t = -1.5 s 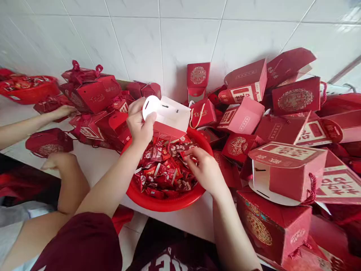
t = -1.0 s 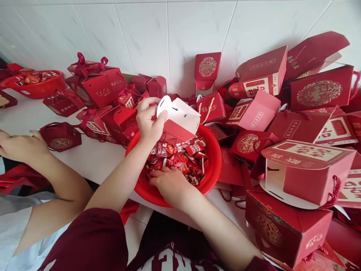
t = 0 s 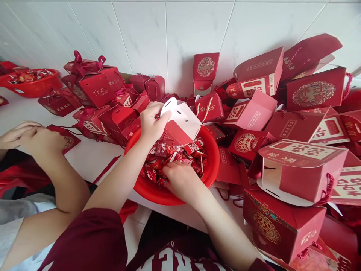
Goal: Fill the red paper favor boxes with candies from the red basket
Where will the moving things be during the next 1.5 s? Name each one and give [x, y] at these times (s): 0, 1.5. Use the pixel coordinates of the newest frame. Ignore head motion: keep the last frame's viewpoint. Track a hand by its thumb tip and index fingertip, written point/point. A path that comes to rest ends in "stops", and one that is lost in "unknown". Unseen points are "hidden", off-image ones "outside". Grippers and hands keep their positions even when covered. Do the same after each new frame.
left hand: [168, 113]/[168, 117] [158, 122]/[161, 106]
right hand: [168, 180]/[166, 177] [192, 169]/[183, 161]

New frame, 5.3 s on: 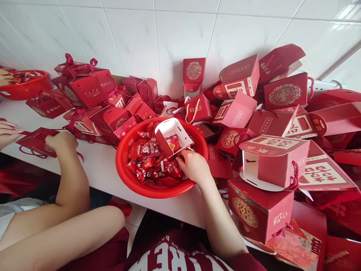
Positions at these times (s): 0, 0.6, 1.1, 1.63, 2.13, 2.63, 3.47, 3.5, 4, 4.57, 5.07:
red paper favor box with white interior: [173, 139] [173, 139] [173, 139] [173, 138] [174, 130] [175, 126] [180, 136] [180, 136] [175, 133] [175, 132] [167, 114]
small orange-red wrapped candy: hidden hidden hidden hidden hidden hidden [171, 157] [172, 157] [175, 139] hidden hidden
right hand: [180, 157]/[180, 159] [180, 157]/[181, 159] [168, 165]/[168, 167] [152, 164]/[148, 165] [156, 178]/[158, 180] [157, 179]/[155, 182] [186, 156]/[177, 156] [187, 155]/[178, 155] [195, 147]/[195, 136] [180, 153]/[180, 139] [195, 142]/[196, 134]

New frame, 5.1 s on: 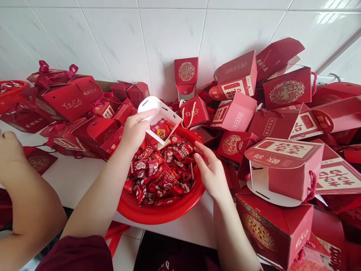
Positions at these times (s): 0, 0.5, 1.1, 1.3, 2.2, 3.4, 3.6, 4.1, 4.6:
red paper favor box with white interior: [161, 122] [164, 126] [167, 132] [167, 131] [157, 124] [149, 114] [156, 121] [167, 138] [161, 130]
dark red and white candy packet: hidden hidden [182, 166] [185, 167] [175, 152] hidden hidden [231, 148] hidden
right hand: [195, 153]/[195, 142] [179, 174]/[179, 170] [181, 168]/[179, 167] [184, 168]/[185, 170] [188, 151]/[183, 148] [182, 160]/[183, 157] [192, 151]/[191, 144] [220, 161]/[243, 151] [204, 144]/[201, 138]

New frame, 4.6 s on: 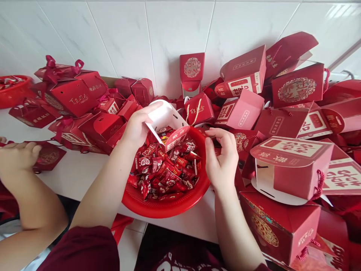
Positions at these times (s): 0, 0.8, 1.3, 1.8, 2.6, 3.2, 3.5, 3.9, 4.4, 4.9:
red candy packet with round white emblem: hidden hidden [175, 180] [187, 173] [174, 183] [165, 189] hidden hidden hidden hidden
right hand: [210, 140]/[207, 134] [177, 191]/[176, 174] [177, 165]/[177, 151] [182, 157]/[187, 144] [144, 180]/[141, 174] [175, 180]/[173, 172] [187, 173]/[186, 180] [176, 179]/[177, 177] [188, 160]/[188, 154] [174, 192]/[167, 186]

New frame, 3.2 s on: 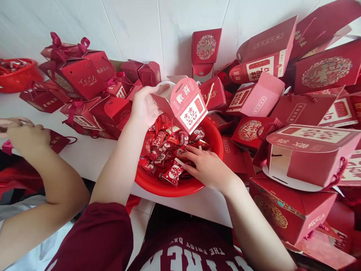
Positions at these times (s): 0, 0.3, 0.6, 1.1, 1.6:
left hand: [159, 86]/[167, 84] [161, 90]/[173, 87] [164, 92]/[176, 88] stops
right hand: [183, 164]/[180, 157] [195, 158]/[194, 165] [184, 163]/[185, 161] [198, 144]/[197, 139] [182, 176]/[174, 170]

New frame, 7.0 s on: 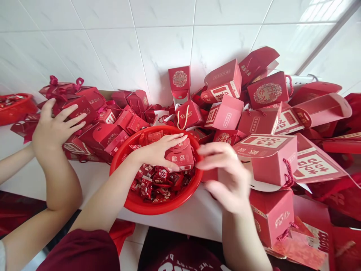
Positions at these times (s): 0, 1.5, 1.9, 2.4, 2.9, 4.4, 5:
red paper favor box with white interior: [179, 153] [158, 135] [158, 134] [167, 146] [168, 146] [164, 150] [162, 142]
left hand: [178, 166]/[187, 137] [151, 120]/[160, 123] [151, 123]/[161, 122] [171, 145]/[170, 139] [169, 146]/[170, 127] [163, 138]/[161, 137] [139, 115]/[139, 111]

